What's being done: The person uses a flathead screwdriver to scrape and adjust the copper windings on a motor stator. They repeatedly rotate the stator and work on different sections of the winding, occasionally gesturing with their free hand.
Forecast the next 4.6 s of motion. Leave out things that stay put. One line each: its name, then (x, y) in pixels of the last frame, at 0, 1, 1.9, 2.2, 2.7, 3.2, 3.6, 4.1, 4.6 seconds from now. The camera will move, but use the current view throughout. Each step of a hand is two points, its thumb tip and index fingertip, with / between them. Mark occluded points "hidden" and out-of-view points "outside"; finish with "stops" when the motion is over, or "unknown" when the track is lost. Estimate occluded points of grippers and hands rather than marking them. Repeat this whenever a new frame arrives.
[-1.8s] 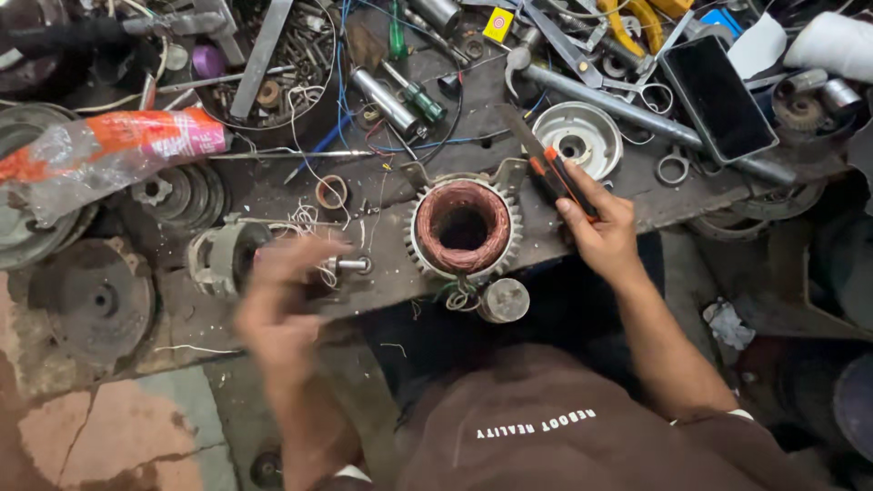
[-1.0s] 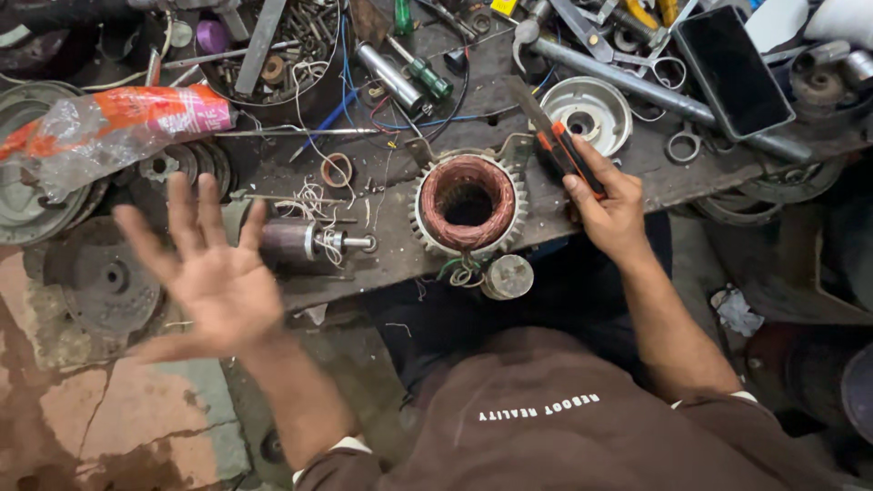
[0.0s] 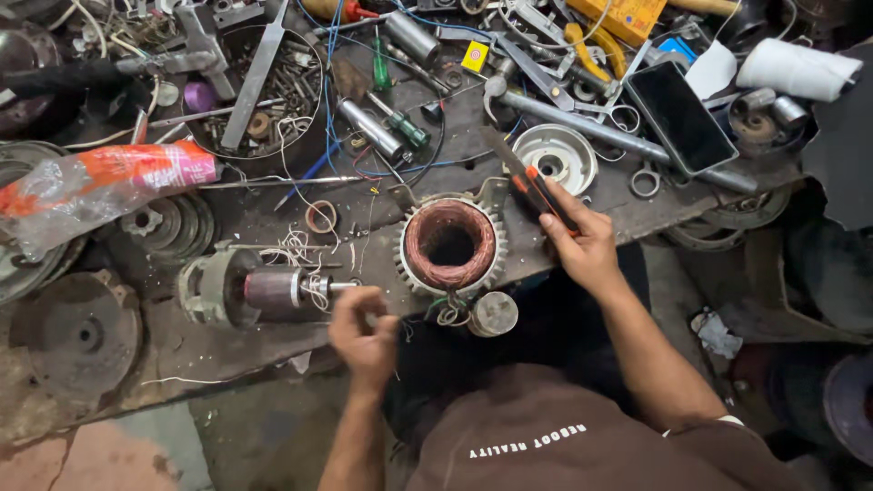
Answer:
orange and black utility knife: (531, 185) (530, 186) (524, 188) (519, 227) (511, 243) (518, 258) (505, 253) (519, 172) (519, 175)
left hand: (388, 313)/(370, 293) (449, 313)/(413, 300) (438, 324)/(376, 247) (447, 324)/(382, 233) (447, 300)/(384, 234) (443, 296)/(381, 231) (446, 300)/(383, 228) (442, 307)/(385, 236) (445, 329)/(385, 258)
right hand: (544, 215)/(550, 178) (543, 215)/(548, 179) (537, 218)/(543, 183) (533, 254)/(537, 219) (530, 271)/(532, 236) (535, 287)/(533, 250) (529, 282)/(526, 244) (537, 203)/(537, 166) (534, 207)/(532, 171)

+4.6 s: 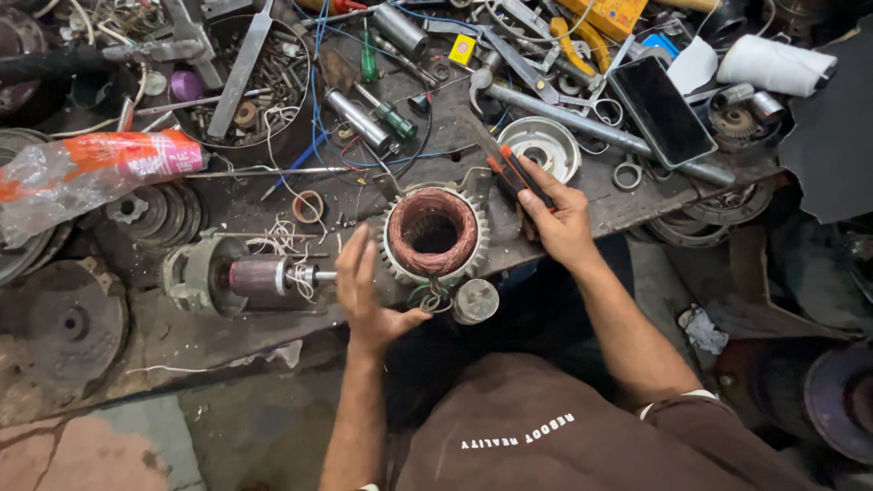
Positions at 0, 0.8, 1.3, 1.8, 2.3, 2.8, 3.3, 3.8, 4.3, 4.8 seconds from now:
left hand: (431, 315)/(371, 243) (427, 311)/(393, 297) (438, 304)/(392, 298) (440, 305)/(394, 292) (354, 339)/(322, 275) (223, 384)/(67, 364) (414, 286)/(383, 297) stops

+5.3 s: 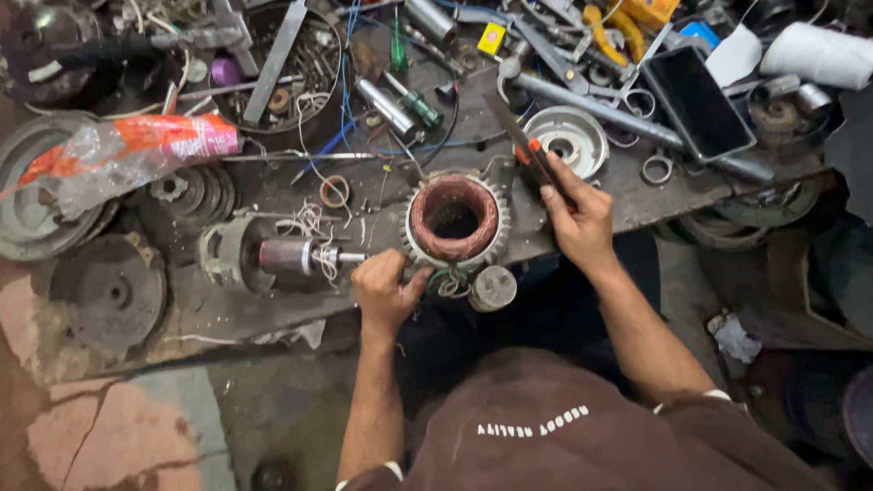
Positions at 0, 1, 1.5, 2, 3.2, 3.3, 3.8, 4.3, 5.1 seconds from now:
orange and black utility knife: (532, 158) (537, 177) (517, 229) (517, 232) (544, 235) (535, 228) (515, 239) (510, 241) (520, 244)
left hand: (436, 265)/(401, 273) (435, 264)/(402, 269) (432, 262)/(398, 270) (437, 259)/(402, 266) (433, 267)/(397, 274) (433, 267)/(397, 273) (436, 282)/(399, 270) stops
right hand: (546, 189)/(554, 154) (547, 207)/(553, 176) (534, 257)/(535, 227) (537, 264)/(537, 234) (547, 274)/(564, 229) (545, 272)/(553, 229) (519, 282)/(523, 240) (524, 276)/(519, 243) (534, 275)/(536, 237)

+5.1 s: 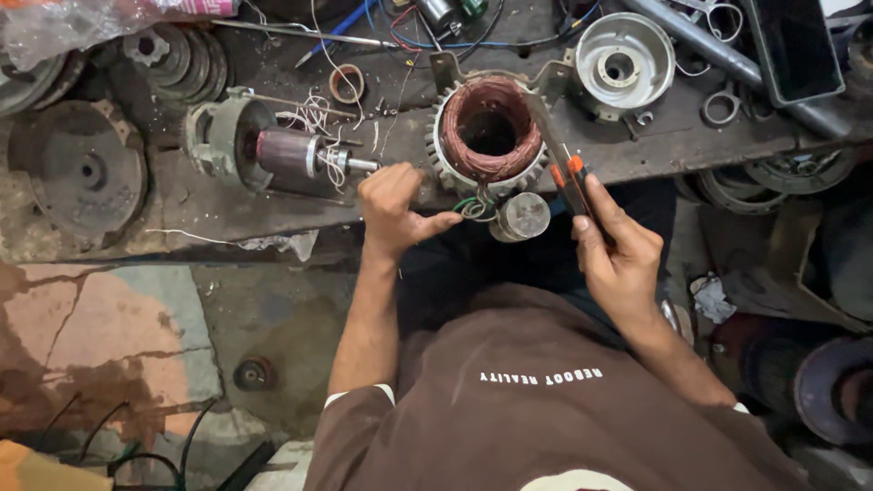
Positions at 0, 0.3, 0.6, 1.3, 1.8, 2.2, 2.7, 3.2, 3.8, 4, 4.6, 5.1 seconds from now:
orange and black utility knife: (570, 181) (570, 180) (573, 185) (560, 168) (559, 168) (569, 176) (579, 168) (668, 138) (618, 174) (629, 190) (627, 191) (608, 198)
left hand: (467, 215)/(413, 194) (469, 217)/(414, 195) (467, 206)/(417, 190) (470, 210)/(416, 116) (469, 211)/(417, 117) (474, 211)/(420, 122) (473, 207)/(417, 121) (471, 200)/(418, 120) (466, 145)/(451, 95) (504, 94)/(519, 65) (518, 103)/(523, 88) (524, 89)/(518, 76)
right hand: (578, 219)/(592, 175) (576, 214)/(589, 172) (582, 217)/(592, 174) (575, 201)/(577, 157) (582, 195)/(571, 153) (576, 204)/(588, 169) (589, 197)/(601, 160) (652, 181)/(692, 140) (617, 211)/(637, 172) (630, 225)/(652, 188) (627, 224)/(647, 188) (612, 228)/(627, 193)

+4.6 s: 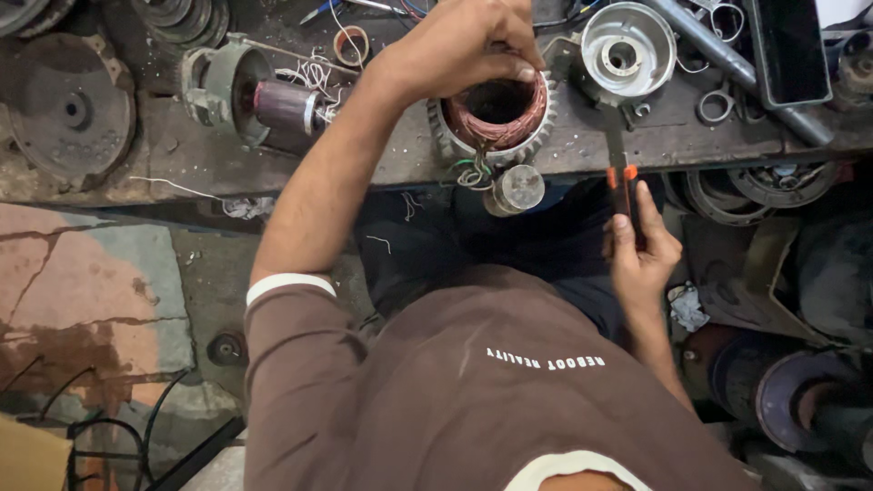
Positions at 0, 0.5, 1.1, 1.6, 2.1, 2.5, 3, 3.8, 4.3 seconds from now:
orange and black utility knife: (622, 184) (603, 189) (596, 175) (570, 165) (571, 159) (571, 156) (598, 149) (552, 168) (543, 149)
motor stator with copper windings: (494, 104) (506, 106) (505, 96) (503, 100) (503, 100) (501, 101) (526, 89) stops
left hand: (529, 79)/(535, 64) (535, 65)/(531, 51) (506, 152)/(482, 67) (508, 165)/(470, 69) (505, 162)/(467, 70) (503, 161)/(464, 71) (558, 134)/(485, 67) (517, 168)/(468, 85) (505, 159)/(435, 53)
right hand: (619, 217)/(642, 183) (604, 219)/(623, 185) (606, 209)/(621, 170) (580, 201)/(590, 155) (587, 196)/(591, 148) (591, 191)/(593, 143) (606, 181)/(620, 140) (564, 202)/(574, 162) (553, 187)/(558, 140)

